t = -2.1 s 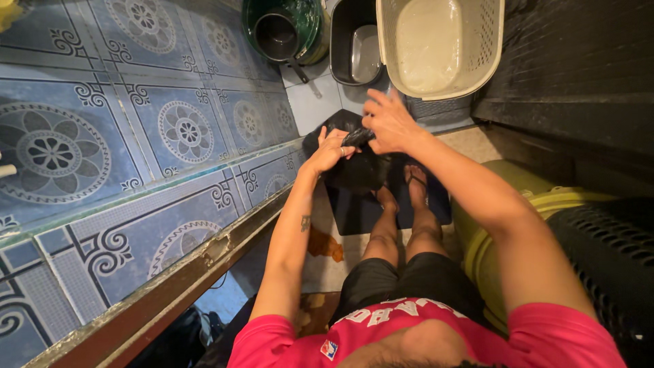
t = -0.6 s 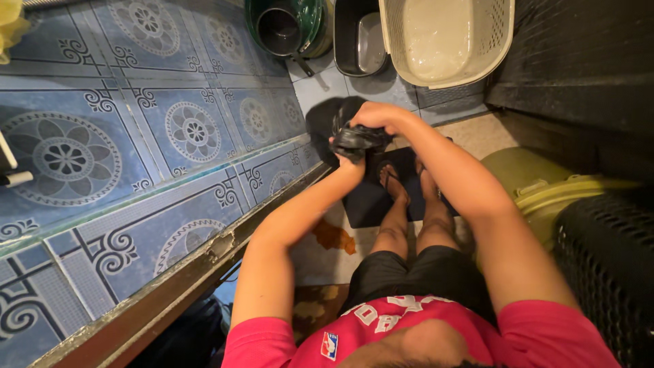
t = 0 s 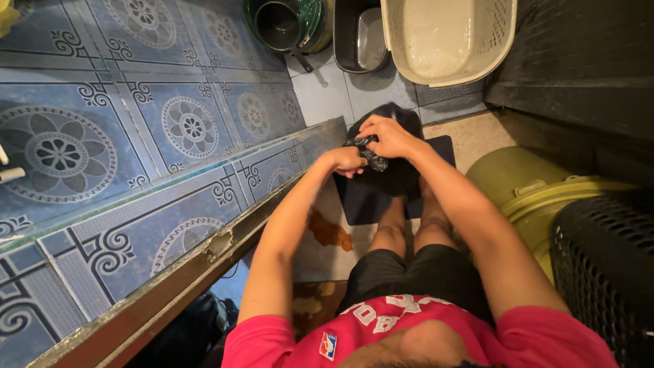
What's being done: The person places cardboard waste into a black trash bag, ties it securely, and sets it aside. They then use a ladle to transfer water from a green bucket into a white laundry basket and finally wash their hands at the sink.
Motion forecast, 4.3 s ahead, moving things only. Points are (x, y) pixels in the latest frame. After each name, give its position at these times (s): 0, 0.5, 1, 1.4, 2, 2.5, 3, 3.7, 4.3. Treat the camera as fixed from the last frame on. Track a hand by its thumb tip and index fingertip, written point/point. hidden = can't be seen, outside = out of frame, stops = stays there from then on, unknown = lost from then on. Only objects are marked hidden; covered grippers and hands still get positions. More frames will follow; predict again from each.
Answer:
black trash bag: (383, 153) (390, 133) (367, 124) (377, 118) (358, 101) (360, 108) (373, 115) (368, 110) (366, 155)
left hand: (367, 162)/(358, 170) (358, 151)/(363, 160) (347, 143)/(372, 141) (339, 142)/(374, 135) (339, 125)/(382, 124) (347, 139)/(370, 139) (370, 152)/(372, 149) (365, 139)/(362, 139) (370, 169)/(367, 166)
right hand: (368, 146)/(358, 136) (376, 148)/(369, 143) (381, 148)/(381, 142) (370, 154)/(372, 137) (373, 130)/(366, 116) (369, 138)/(363, 133) (377, 146)/(365, 145) (369, 134)/(363, 133) (376, 174)/(365, 168)

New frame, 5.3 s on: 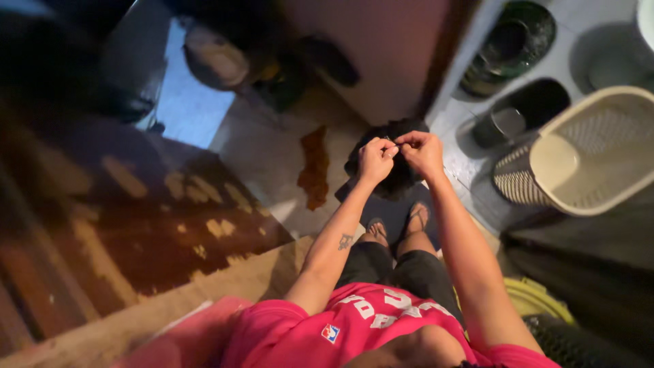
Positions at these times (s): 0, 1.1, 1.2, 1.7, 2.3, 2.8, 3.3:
black trash bag: (390, 158) outside outside (368, 122) (368, 122) (368, 122) hidden
left hand: (396, 148)/(393, 147) (435, 45)/(431, 39) (435, 42)/(431, 37) (439, 49)/(435, 47) (426, 136)/(426, 131) (489, 131)/(489, 129) (525, 66)/(524, 66)
right hand: (406, 145)/(401, 140) (438, 21)/(443, 15) (439, 16)/(444, 9) (447, 37)/(451, 35) (443, 134)/(443, 129) (504, 139)/(506, 134) (552, 110)/(553, 105)

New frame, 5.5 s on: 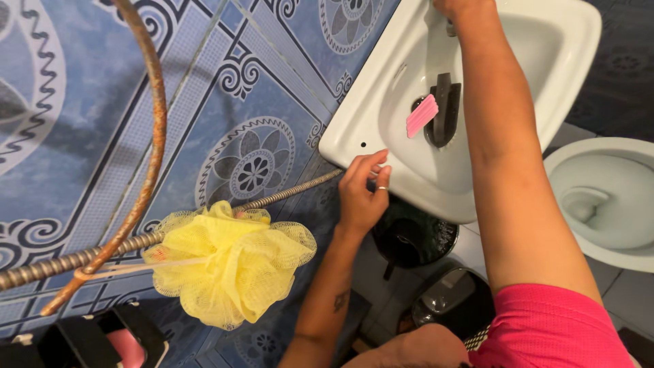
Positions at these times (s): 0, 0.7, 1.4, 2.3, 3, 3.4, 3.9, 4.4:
black plastic ladle: (399, 241) (399, 241) (399, 241) (437, 242) (438, 248) (470, 321) outside outside
pink scrubber and black brush: (434, 112) (434, 112) (624, 247) outside outside outside outside outside
left hand: (387, 168)/(386, 151) (386, 170)/(382, 152) (395, 223)/(393, 214) (426, 278)/(418, 271) (428, 278)/(427, 280) (437, 362)/(436, 355) outside outside
right hand: (475, 7)/outside (415, 97)/(449, 80) (607, 198)/(619, 189) outside outside outside outside outside

